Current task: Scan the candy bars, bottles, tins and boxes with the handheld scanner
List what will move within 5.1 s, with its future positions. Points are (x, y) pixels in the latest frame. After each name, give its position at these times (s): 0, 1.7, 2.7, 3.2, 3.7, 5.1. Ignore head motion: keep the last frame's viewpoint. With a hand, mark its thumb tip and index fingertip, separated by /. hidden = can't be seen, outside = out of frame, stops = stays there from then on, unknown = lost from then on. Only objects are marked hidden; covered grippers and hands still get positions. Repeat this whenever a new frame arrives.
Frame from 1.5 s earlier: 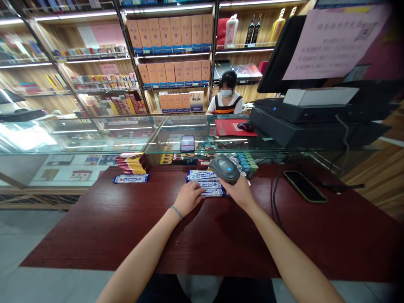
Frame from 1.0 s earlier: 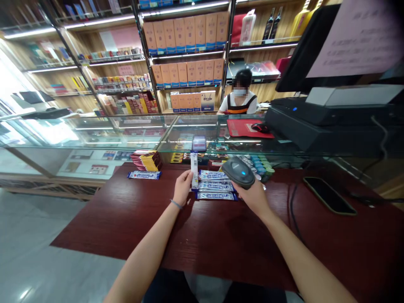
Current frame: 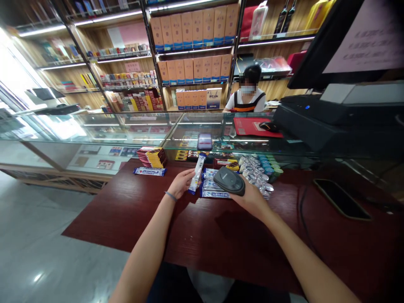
dark gray handheld barcode scanner: (229, 180) (230, 180) (244, 170) (244, 170) (244, 170) (229, 180)
blue and white candy bar: (197, 173) (150, 174) stops
blue and white candy bar: hidden hidden (223, 179) (225, 178) (196, 170) (167, 159)
left hand: (197, 172)/(199, 170) (147, 177)/(150, 174) (214, 176)/(218, 172) (218, 177)/(221, 174) (198, 171)/(199, 171) (167, 166)/(165, 158)
right hand: (229, 192)/(229, 178) (229, 190)/(230, 177) (239, 179)/(240, 170) unknown

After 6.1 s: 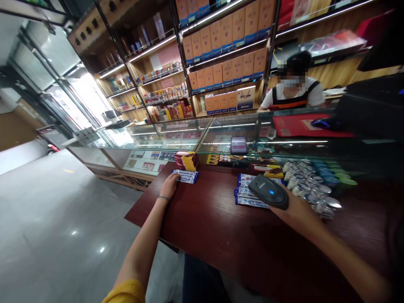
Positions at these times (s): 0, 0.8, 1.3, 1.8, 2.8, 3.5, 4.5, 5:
dark gray handheld barcode scanner: (268, 192) (336, 169) (346, 165) (324, 173) (282, 177) (275, 180) (253, 198) (258, 190)
blue and white candy bar: hidden (264, 184) (266, 185) (243, 169) (241, 169) (233, 164) (184, 176) (187, 177)
left hand: (176, 181)/(181, 176) (250, 181)/(254, 176) (256, 186)/(258, 184) (240, 172)/(243, 176) (240, 172)/(242, 174) (231, 168)/(233, 170) (179, 184)/(183, 179) (183, 182)/(188, 173)
right hand: (268, 202)/(269, 187) (319, 179)/(322, 181) (326, 176)/(332, 182) (313, 184)/(319, 176) (285, 184)/(284, 170) (277, 194)/(272, 171) (258, 208)/(250, 190) (263, 202)/(257, 183)

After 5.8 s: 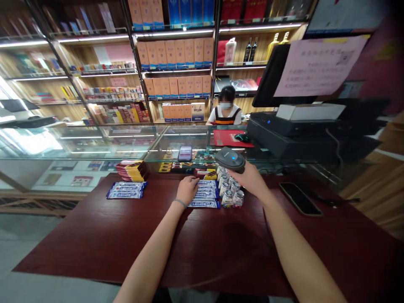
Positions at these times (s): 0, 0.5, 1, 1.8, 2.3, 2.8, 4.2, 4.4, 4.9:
dark gray handheld barcode scanner: (230, 159) (229, 160) (218, 167) (201, 186) (197, 191) hidden (227, 163) (234, 161) (232, 162)
blue and white candy bar: (206, 185) (205, 185) (177, 176) (167, 176) (134, 181) (127, 189) stops
left hand: (198, 185)/(201, 180) (199, 185)/(201, 181) (174, 177)/(178, 177) (165, 178)/(167, 177) (135, 186)/(135, 180) (119, 199)/(125, 192) (194, 183)/(198, 176) (204, 192)/(207, 186) (200, 193)/(202, 190)
right hand: (228, 170)/(228, 160) (227, 170)/(227, 160) (216, 179)/(218, 164) (204, 197)/(202, 180) (200, 200)/(197, 183) unknown

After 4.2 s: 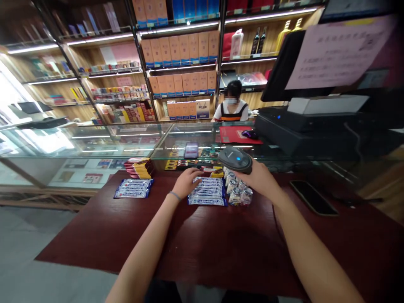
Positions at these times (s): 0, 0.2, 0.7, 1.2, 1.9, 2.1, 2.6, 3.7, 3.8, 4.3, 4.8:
dark gray handheld barcode scanner: (235, 160) (243, 159) (240, 160) (227, 171) (211, 192) (210, 192) (209, 195) (217, 184) (221, 182) (231, 176) (227, 180)
blue and white candy bar: (208, 190) (208, 190) (210, 190) (188, 178) (173, 182) (168, 178) (137, 176) hidden hidden hidden hidden
blue and white candy bar: hidden hidden hidden hidden (190, 200) (190, 200) (190, 200) (190, 200) (190, 200) (190, 200) (206, 197)
left hand: (200, 180)/(205, 174) (211, 190)/(215, 183) (207, 190)/(209, 188) (188, 175)/(192, 176) (174, 178)/(177, 180) (168, 174)/(171, 175) (137, 181)/(138, 174) (157, 178)/(160, 174) (171, 180)/(173, 175) (205, 200)/(206, 193) (201, 199)/(203, 195)
right hand: (234, 172)/(234, 158) (242, 170)/(241, 159) (239, 170)/(238, 161) (226, 183)/(227, 168) (213, 201)/(213, 185) (212, 201)/(212, 187) (210, 204)/(210, 189) (218, 197)/(218, 179) (222, 194)/(222, 176) (230, 188)/(230, 174) (227, 191)/(227, 177)

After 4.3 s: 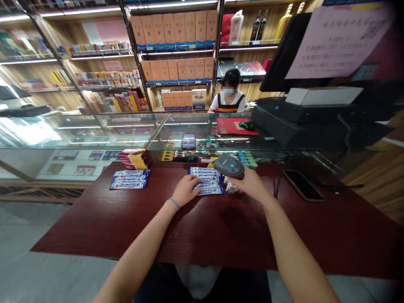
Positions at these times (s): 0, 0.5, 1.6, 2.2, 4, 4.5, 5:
dark gray handheld barcode scanner: (229, 166) (225, 169) (208, 180) (210, 179) (234, 164) (242, 159) (228, 168)
blue and white candy bar: (208, 186) (207, 186) (178, 166) (162, 161) hidden hidden hidden
blue and white candy bar: (210, 192) (210, 192) (210, 192) (210, 192) (210, 192) (209, 191) (195, 169)
left hand: (203, 190)/(204, 182) (199, 189)/(201, 184) (177, 169)/(179, 170) (164, 163)/(164, 161) (190, 174)/(192, 168) (209, 196)/(207, 188) (195, 173)/(194, 170)
right hand: (228, 177)/(228, 164) (224, 180)/(224, 167) (208, 190)/(208, 177) (209, 188)/(211, 176) (229, 172)/(231, 162) (235, 168)/(239, 160) unknown

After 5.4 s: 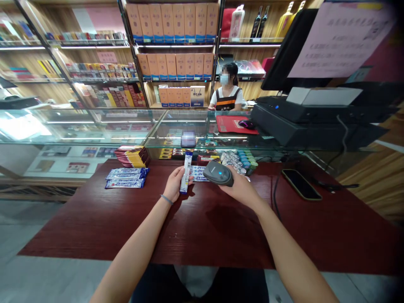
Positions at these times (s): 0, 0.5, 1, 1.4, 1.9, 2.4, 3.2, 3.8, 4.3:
dark gray handheld barcode scanner: (218, 173) (219, 173) (219, 171) (218, 173) (219, 173) (220, 172) (239, 161) (239, 161) (224, 170)
blue and white candy bar: (186, 173) (187, 172) (159, 164) (119, 185) (112, 187) (117, 187) stops
blue and white candy bar: (201, 179) (201, 179) (201, 179) (201, 179) (201, 179) (201, 179) (201, 179) (209, 175) (194, 169)
left hand: (187, 167)/(186, 169) (187, 168)/(187, 168) (160, 170)/(159, 163) (123, 185)/(129, 178) (116, 189)/(124, 182) (118, 192)/(128, 181) (205, 179)/(206, 170) (207, 178)/(208, 173) (193, 164)/(195, 166)
right hand: (220, 185)/(220, 169) (220, 185)/(221, 169) (219, 183)/(220, 166) (218, 183)/(219, 167) (217, 182)/(219, 169) (218, 181)/(220, 167) (235, 170)/(236, 160) (236, 170)/(238, 160) (224, 181)/(226, 166)

